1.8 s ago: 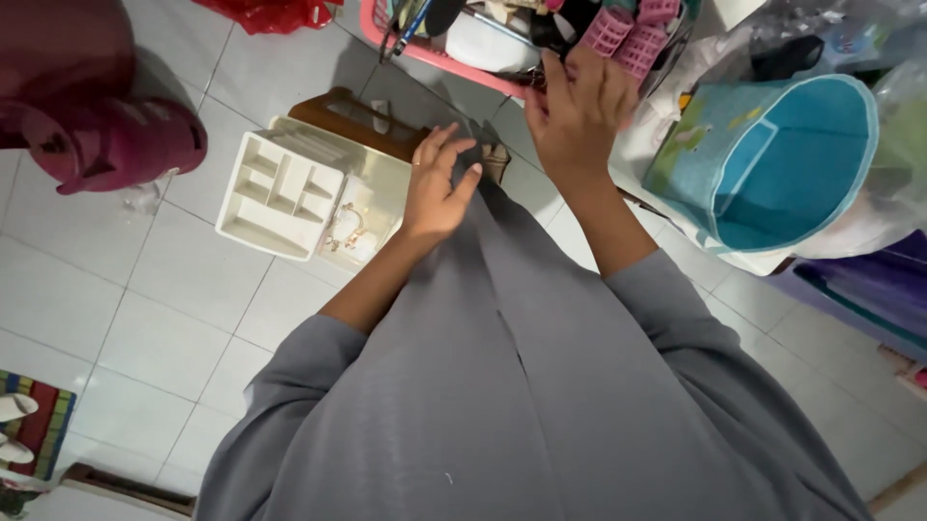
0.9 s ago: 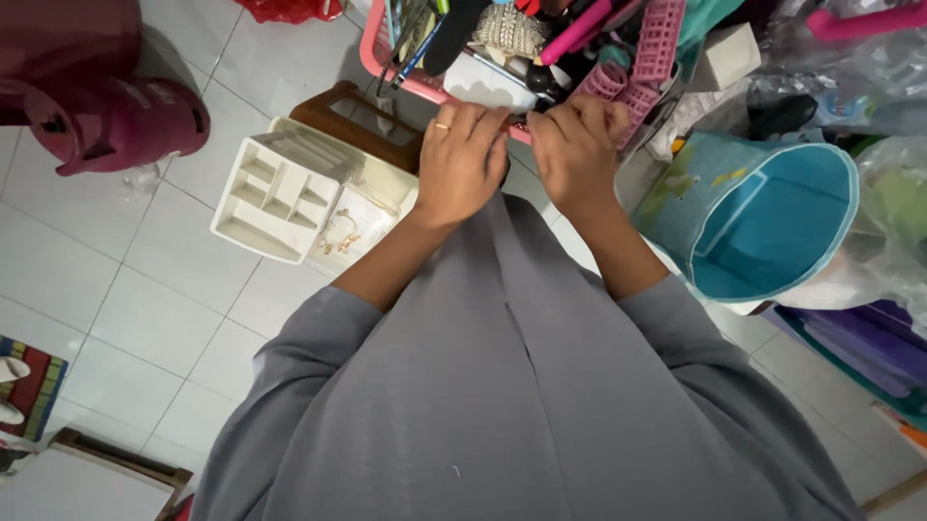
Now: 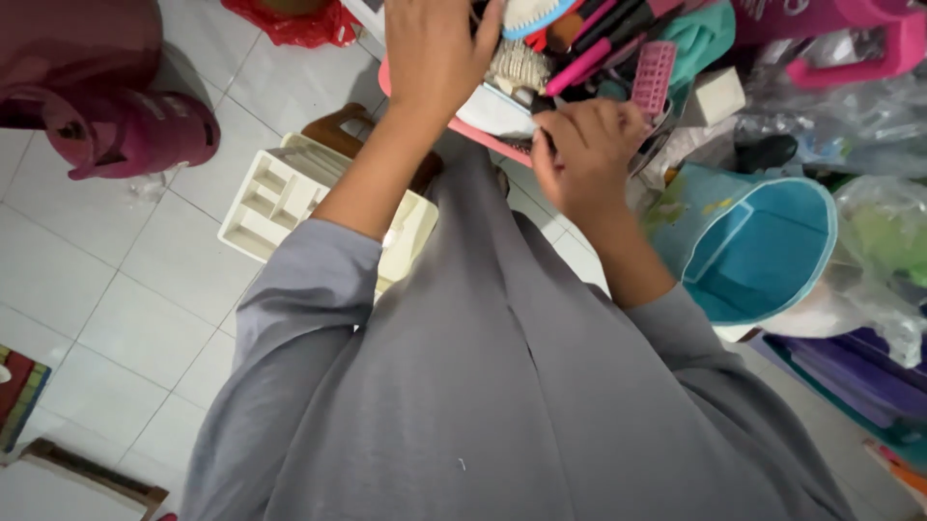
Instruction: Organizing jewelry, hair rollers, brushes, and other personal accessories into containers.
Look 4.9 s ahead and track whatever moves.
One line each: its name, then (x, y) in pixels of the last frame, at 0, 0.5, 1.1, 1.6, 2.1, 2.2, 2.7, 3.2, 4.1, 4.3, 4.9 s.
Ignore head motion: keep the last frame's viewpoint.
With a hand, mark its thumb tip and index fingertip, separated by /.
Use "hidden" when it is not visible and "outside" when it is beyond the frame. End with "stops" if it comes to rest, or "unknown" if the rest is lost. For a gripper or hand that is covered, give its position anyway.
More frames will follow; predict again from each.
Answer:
small clear box with red and white label: hidden hidden (422, 82) (443, 152) (438, 165) (434, 170) (409, 208) (378, 195) (361, 197) (363, 193) (355, 197)
right hand: (539, 135)/(541, 122) (534, 146)/(533, 133) (513, 139)/(513, 118) (457, 186)/(467, 130) (443, 196)/(447, 161) (439, 200)/(441, 165) (410, 210)/(404, 191) (372, 200)/(380, 189) (376, 221)/(356, 206) (383, 216)/(360, 201) (385, 226)/(367, 200)

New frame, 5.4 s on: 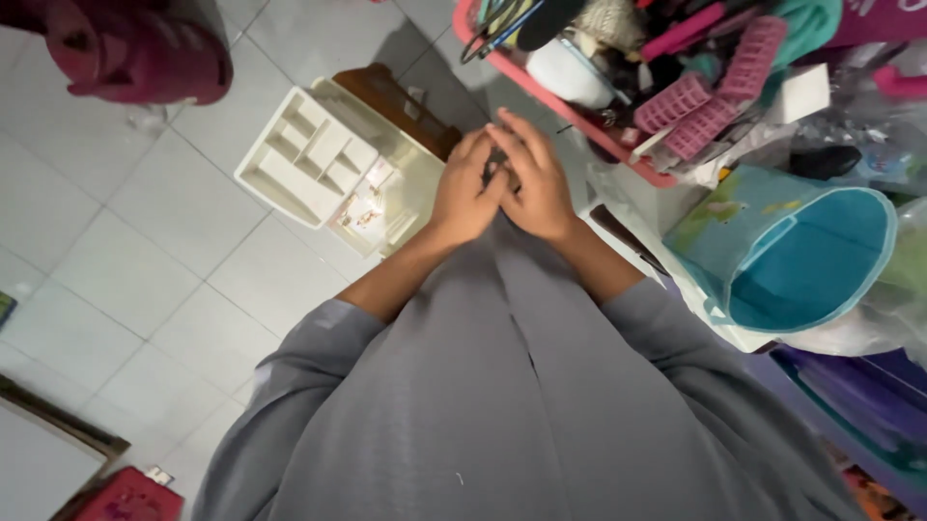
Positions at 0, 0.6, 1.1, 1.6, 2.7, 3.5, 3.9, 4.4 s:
green jade face roller: hidden hidden hidden hidden (555, 130) (721, 253) (769, 290) (876, 282)
left hand: (503, 169)/(496, 140) outside outside outside (500, 103)/(498, 93) (696, 227)/(657, 239) (714, 273)/(717, 263) (675, 244)/(730, 240)
right hand: (497, 170)/(490, 130) (551, 145)/(550, 111) (552, 144)/(547, 114) (546, 147)/(541, 120) (599, 152)/(604, 132) (786, 249)/(768, 249) (842, 300)/(827, 298) (918, 303)/(921, 303)

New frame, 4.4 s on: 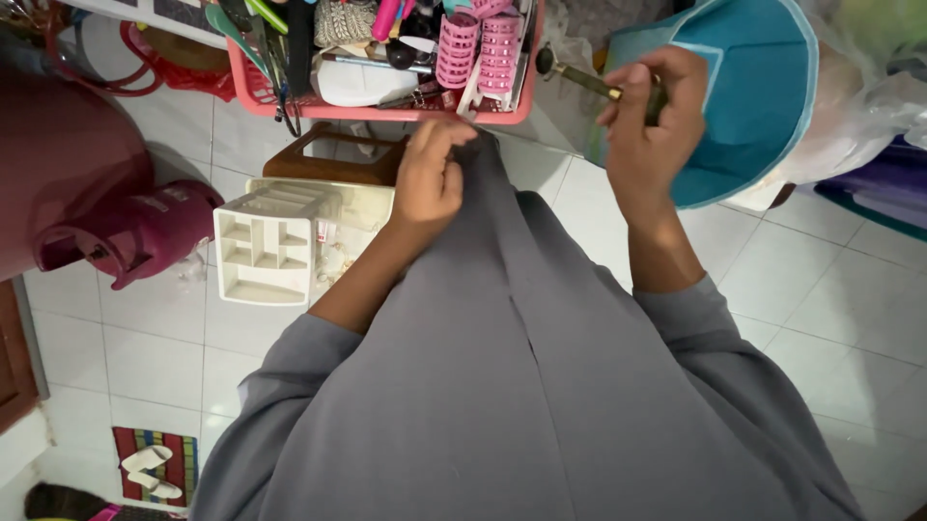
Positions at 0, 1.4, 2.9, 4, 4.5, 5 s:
green jade face roller: (591, 81) (646, 93) hidden hidden hidden hidden
left hand: (442, 169)/(473, 136) (486, 163)/(490, 153) (276, 174)/(257, 151) (260, 176)/(231, 159) (269, 172)/(242, 153) (274, 171)/(248, 148)
right hand: (637, 70)/(645, 67) (631, 95)/(644, 69) (240, 0)/outside outside outside outside

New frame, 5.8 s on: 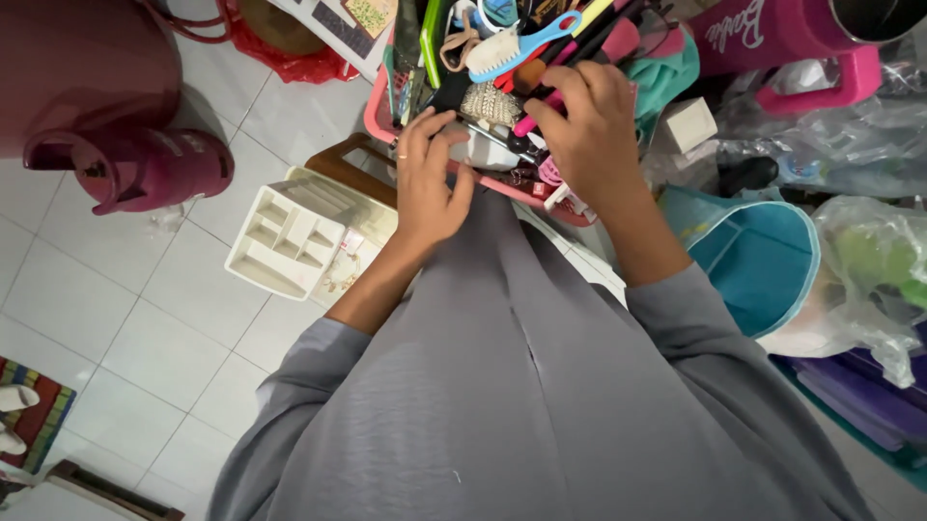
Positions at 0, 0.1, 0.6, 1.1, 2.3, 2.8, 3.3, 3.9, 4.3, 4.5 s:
pink and black blush brush: (579, 78) (568, 84) (456, 125) (505, 159) (491, 184) (325, 242) (239, 302) (223, 294) (227, 296) (232, 298)
clear drawer with jewelry: (348, 266) (348, 266) (348, 266) (348, 266) (348, 266) (348, 266) (317, 228) (326, 184) hidden hidden
left hand: (464, 165)/(460, 133) (462, 165)/(459, 136) (471, 152)/(485, 156) (496, 182)/(500, 186) (498, 196)/(505, 198) (387, 244)/(381, 237) (312, 301)/(315, 303) (298, 299)/(303, 300) (299, 302)/(303, 303) (304, 305)/(308, 308)
right hand: (538, 122)/(532, 103) (539, 129)/(531, 107) (491, 210)/(466, 199) (558, 151)/(584, 82) (520, 174)/(521, 168) (404, 222)/(395, 219) (372, 237)/(371, 244) (338, 186)/(333, 185) (350, 184)/(348, 178) (349, 178)/(349, 180)

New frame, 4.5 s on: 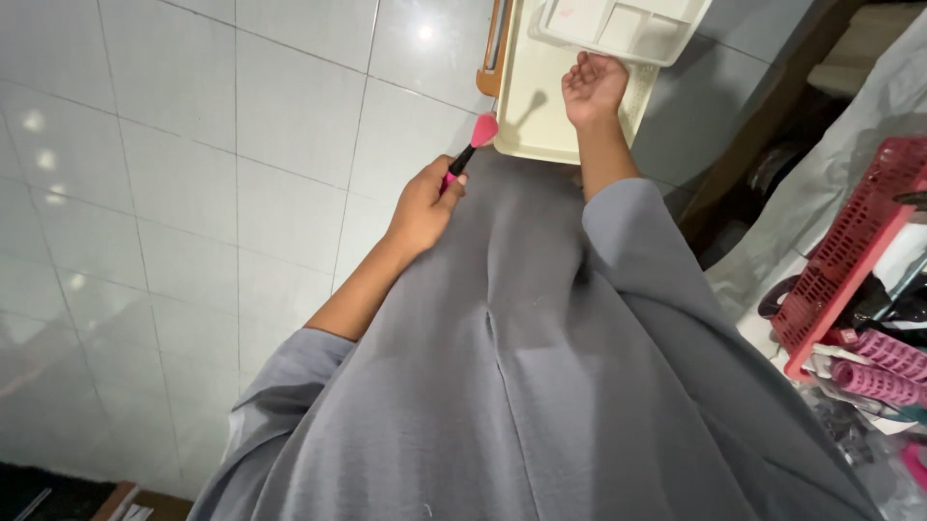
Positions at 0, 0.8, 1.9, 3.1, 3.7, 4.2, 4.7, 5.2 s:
pink and black blush brush: (466, 153) (492, 140) (582, 46) hidden hidden hidden hidden hidden
left hand: (463, 180)/(459, 182) (485, 165)/(474, 169) (475, 180)/(468, 180) (601, 209)/(591, 203) (809, 424)/(812, 416) (889, 461)/(915, 464) (885, 506)/outside (904, 422)/(899, 409)
right hand: (599, 56)/(595, 52) (569, 114)/(560, 122) (593, 37)/(574, 48) (631, 204)/(622, 193) outside outside outside outside

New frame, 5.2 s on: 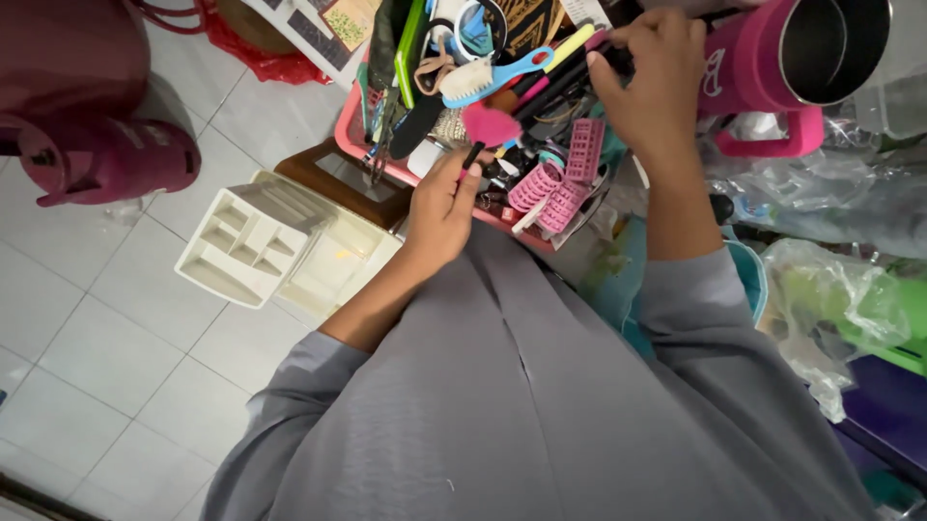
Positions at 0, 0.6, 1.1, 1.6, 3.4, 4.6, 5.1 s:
pink fan brush: (479, 143) (478, 132) (494, 171) (617, 234) (471, 197) (437, 221) (418, 213)
black cosmetic tube: (559, 84) (593, 74) (553, 206) outside hidden hidden hidden
slim pink and black makeup brush: (545, 81) (545, 81) (545, 81) (545, 81) (538, 126) (441, 242) (422, 236)
yellow-handled brush with brown bristles: (553, 58) (553, 58) (553, 58) (553, 58) (553, 58) (542, 152) (490, 173)
left hand: (476, 166)/(483, 160) (484, 161)/(492, 137) (527, 196)/(530, 181) (619, 265)/(620, 249) (477, 224)/(485, 217) (457, 245)/(466, 237) (445, 236)/(452, 227)
right hand: (600, 65)/(614, 43) (645, 54)/(657, 55) (594, 207)/(599, 189) (910, 322)/outside (587, 90)/(602, 69) (565, 149)/(552, 141) (514, 197)/(514, 177)

